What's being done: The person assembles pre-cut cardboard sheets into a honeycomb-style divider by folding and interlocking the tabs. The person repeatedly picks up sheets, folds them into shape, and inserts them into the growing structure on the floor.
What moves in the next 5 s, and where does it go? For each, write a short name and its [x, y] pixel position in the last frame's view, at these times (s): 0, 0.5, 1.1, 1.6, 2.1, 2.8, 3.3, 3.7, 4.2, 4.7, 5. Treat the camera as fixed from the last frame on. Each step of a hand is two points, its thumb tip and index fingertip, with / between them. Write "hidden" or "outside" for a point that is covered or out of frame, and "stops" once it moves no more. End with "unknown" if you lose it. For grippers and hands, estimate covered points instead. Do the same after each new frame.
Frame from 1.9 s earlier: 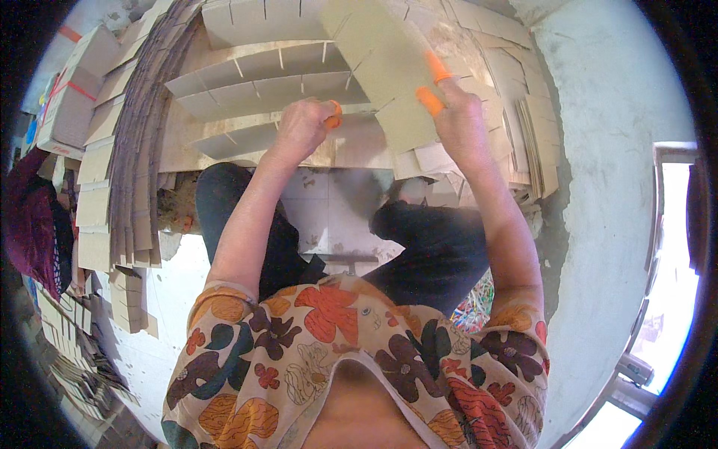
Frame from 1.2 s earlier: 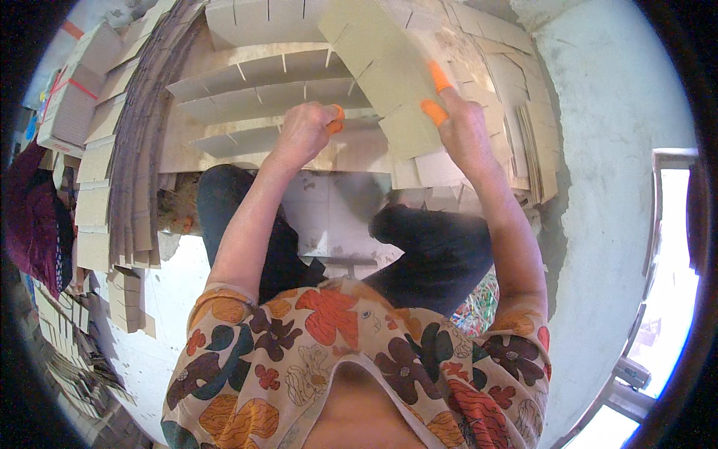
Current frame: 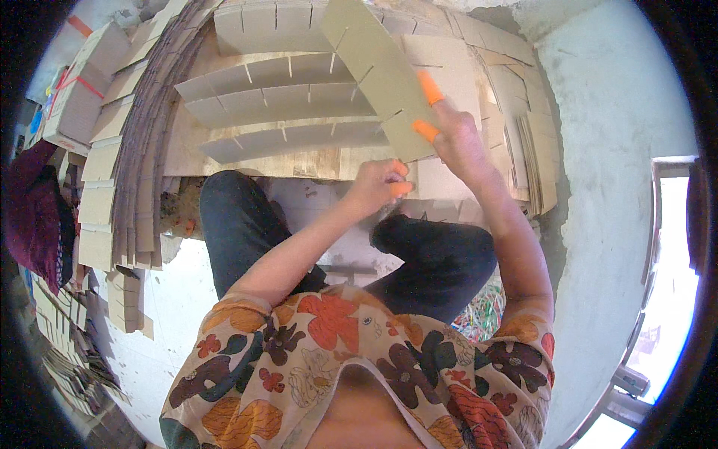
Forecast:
cardboard divider grid: [289, 103] [283, 105] [311, 102] [312, 101] [276, 105] [270, 104] [271, 104] [291, 103] [311, 101] [314, 103] [308, 107]
short slotted cardboard strip: [381, 79] [371, 86] [368, 108] stops
short slotted cardboard strip: [447, 79] [447, 79] [447, 79] [477, 91] [349, 71] [336, 79] [327, 93] [325, 108] stops
short slotted cardboard strip: hidden hidden hidden hidden hidden hidden [419, 86] [419, 86] [436, 107] [463, 89] [477, 48]
left hand: [411, 191]/[406, 178] [365, 114]/[355, 95] [347, 124]/[334, 106] [310, 131]/[300, 111] [300, 141]/[297, 131] [300, 134]/[299, 127] [303, 134]/[298, 126] [301, 132]/[299, 123] [296, 132]/[294, 124] [304, 136]/[296, 116] [287, 133]/[275, 107]
right hand: [420, 126]/[423, 110] [407, 130]/[403, 94] [464, 108]/[485, 94] [515, 105]/[514, 102] [369, 60]/[375, 25] [350, 60]/[350, 38] [336, 83]/[333, 59] [335, 92]/[351, 75] [464, 119]/[475, 115] [499, 92]/[500, 100] [505, 48]/[513, 45]

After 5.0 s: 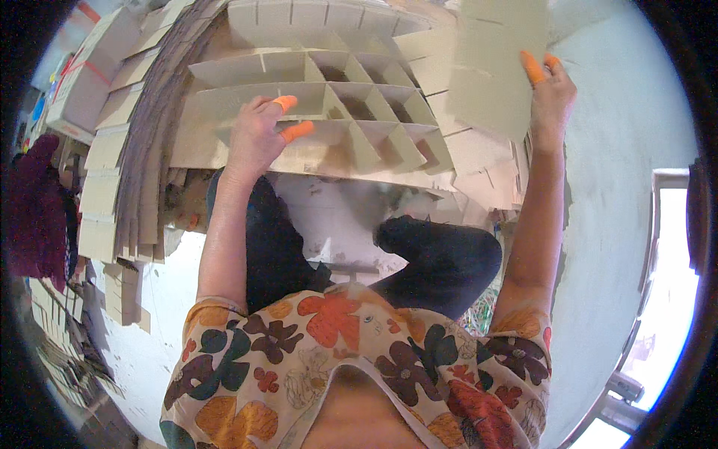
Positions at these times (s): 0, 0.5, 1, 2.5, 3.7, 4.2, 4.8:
cardboard divider grid: [323, 103] [273, 101] [300, 103] [319, 107] [326, 96] [347, 90] outside
short slotted cardboard strip: [496, 56] [301, 76] [292, 105] hidden hidden hidden hidden
short slotted cardboard strip: hidden [447, 92] [447, 92] [259, 78] [233, 94] hidden hidden
left hand: [302, 128]/[291, 101] [272, 129]/[269, 120] [273, 127]/[271, 117] [239, 129]/[236, 118] [243, 123]/[239, 115] [269, 99]/[285, 48] [213, 56]/[210, 41]
right hand: [521, 58]/[528, 56] [322, 62]/[327, 31] [290, 92]/[295, 84] [276, 51]/[286, 32] [256, 136]/[260, 124] [363, 95]/[383, 81] [542, 132]/[561, 127]

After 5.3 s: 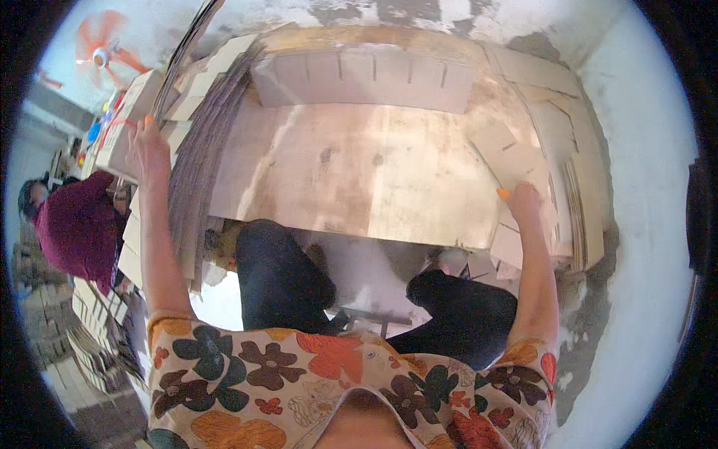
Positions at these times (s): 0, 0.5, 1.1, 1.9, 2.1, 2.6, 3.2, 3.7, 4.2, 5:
cardboard divider grid: [179, 62] [182, 137] [184, 142] hidden hidden hidden hidden hidden hidden hidden
short slotted cardboard strip: hidden [563, 172] [423, 149] [490, 79] [489, 79] [483, 82] [473, 90] [474, 84] [470, 86] [465, 83]
long slotted cardboard strip: [359, 79] [359, 79] [359, 79] [375, 82] [373, 80] [385, 109] [386, 122] [405, 141] [408, 153] [406, 153]
long slotted cardboard strip: hidden hidden hidden hidden hidden [383, 71] [383, 71] [372, 71] [370, 80] [371, 91]
left hand: [152, 132]/[153, 121] [175, 169]/[170, 164] [391, 127]/[384, 126] [403, 70]/[409, 60] [409, 73]/[410, 66] [421, 102]/[421, 102] [436, 116]/[436, 116] [424, 81]/[417, 56] [414, 72]/[415, 60] [416, 79]/[422, 76]
right hand: [501, 193]/[519, 191] [556, 170]/[559, 156] [460, 185]/[478, 157] [498, 131]/[520, 108] [498, 125]/[522, 102] [492, 131]/[513, 107] [484, 144]/[497, 117] [477, 143]/[490, 127] [478, 150]/[490, 121] [481, 149]/[491, 110]

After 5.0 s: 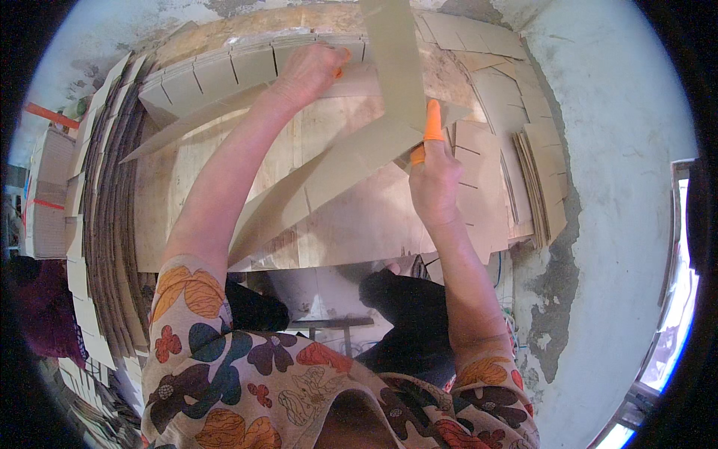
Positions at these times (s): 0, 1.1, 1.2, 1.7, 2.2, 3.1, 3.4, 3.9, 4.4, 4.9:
short slotted cardboard strip: [396, 70] [397, 73] [395, 72] [390, 77] [396, 98] [395, 177] [395, 177] [395, 177] hidden hidden
long slotted cardboard strip: [325, 180] [329, 176] [327, 176] [319, 185] [325, 193] [316, 229] [316, 229] [287, 233] [262, 236] [259, 238]
long slotted cardboard strip: [275, 95] [313, 126] [311, 126] [307, 135] [301, 146] [242, 187] stops
long slotted cardboard strip: [252, 65] [264, 70] [262, 71] [267, 82] [272, 89] [254, 116] stops
bunch of short slotted cardboard strips: [482, 185] [482, 185] [482, 185] [482, 185] [482, 185] [482, 185] [474, 190] [516, 196] [424, 197] [423, 216]
left hand: [333, 67]/[340, 62] [324, 46]/[328, 37] [326, 45]/[330, 36] [333, 47]/[335, 39] [343, 59]/[341, 48] [270, 197]/[267, 161] [265, 225]/[264, 197] [293, 233]/[286, 205] [295, 228]/[295, 213] [298, 227]/[294, 209]
right hand: [422, 149]/[434, 102] [419, 157]/[430, 113] [417, 155]/[429, 111] [410, 161]/[421, 118] [420, 173]/[418, 132] [468, 229]/[509, 216] [472, 231]/[497, 219] [529, 220]/[519, 212] [458, 210]/[464, 199] [496, 186]/[494, 180]

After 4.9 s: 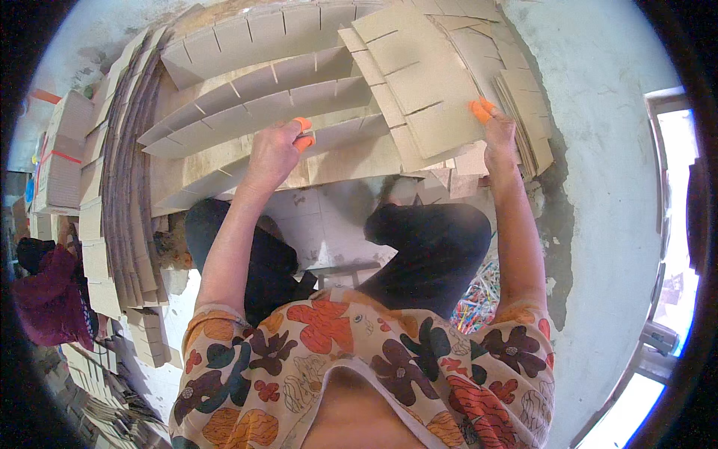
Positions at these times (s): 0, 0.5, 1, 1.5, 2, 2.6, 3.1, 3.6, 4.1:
bunch of short slotted cardboard strips: [409, 88] [387, 65] [387, 65] [387, 65] [387, 65] [387, 65] [387, 65] [417, 104] [403, 65]
short slotted cardboard strip: hidden [429, 76] [397, 65] [363, 71] [355, 79] [347, 83] [346, 97] stops
short slotted cardboard strip: hidden hidden hidden hidden hidden hidden hidden [419, 105] [435, 79]
left hand: [309, 142]/[306, 127] [311, 141]/[306, 126] [321, 141]/[316, 128] [331, 131]/[327, 122] [331, 129]/[327, 120] [332, 124]/[328, 117] [332, 127]/[329, 120] [331, 123]/[326, 116] [351, 108]/[347, 96]
right hand: [475, 102]/[473, 101] [480, 103]/[476, 112] [443, 100]/[452, 61] [405, 106]/[407, 85] [399, 114]/[394, 84] [384, 116]/[382, 108] [379, 131]/[381, 120] [427, 101]/[451, 81] [470, 61]/[465, 61]

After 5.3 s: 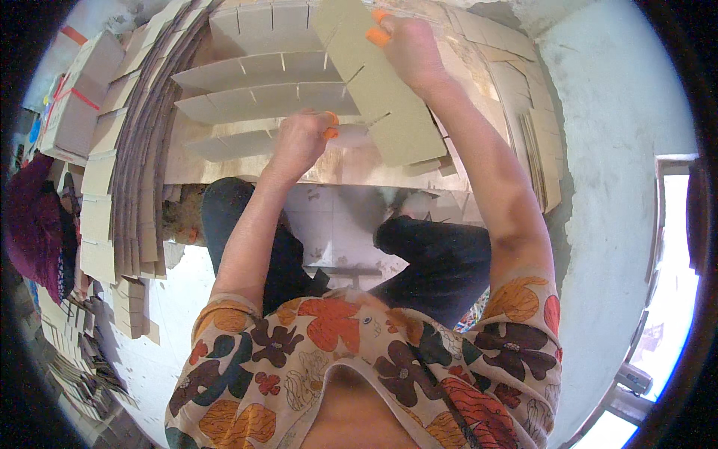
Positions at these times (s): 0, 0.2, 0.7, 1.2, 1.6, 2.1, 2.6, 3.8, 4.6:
long slotted cardboard strip: [294, 140] [290, 141] [291, 139] [302, 140] [309, 139] [313, 142] [344, 141] [310, 146] [333, 146]
bunch of short slotted cardboard strips: [458, 90] [458, 90] [458, 90] [458, 90] [458, 90] [458, 90] [458, 90] [458, 90] [441, 79]
short slotted cardboard strip: [376, 81] [367, 91] [355, 88] [362, 99] [368, 96] [367, 107] [380, 112] stops
short slotted cardboard strip: hidden hidden hidden hidden hidden hidden [469, 90] [329, 98] [330, 114]
left hand: [333, 134]/[331, 124] [335, 134]/[334, 124] [339, 130]/[335, 122] [341, 130]/[339, 124] [341, 132]/[338, 125] [340, 130]/[338, 123] [342, 139]/[331, 112] [316, 141]/[315, 132] [320, 141]/[311, 126]
right hand: [376, 35]/[377, 24] [356, 49]/[361, 42] [381, 94]/[382, 81] [390, 103]/[388, 95] [391, 103]/[389, 91] [393, 129]/[390, 121] [486, 110]/[508, 99] [359, 114]/[352, 90] [470, 100]/[489, 84]

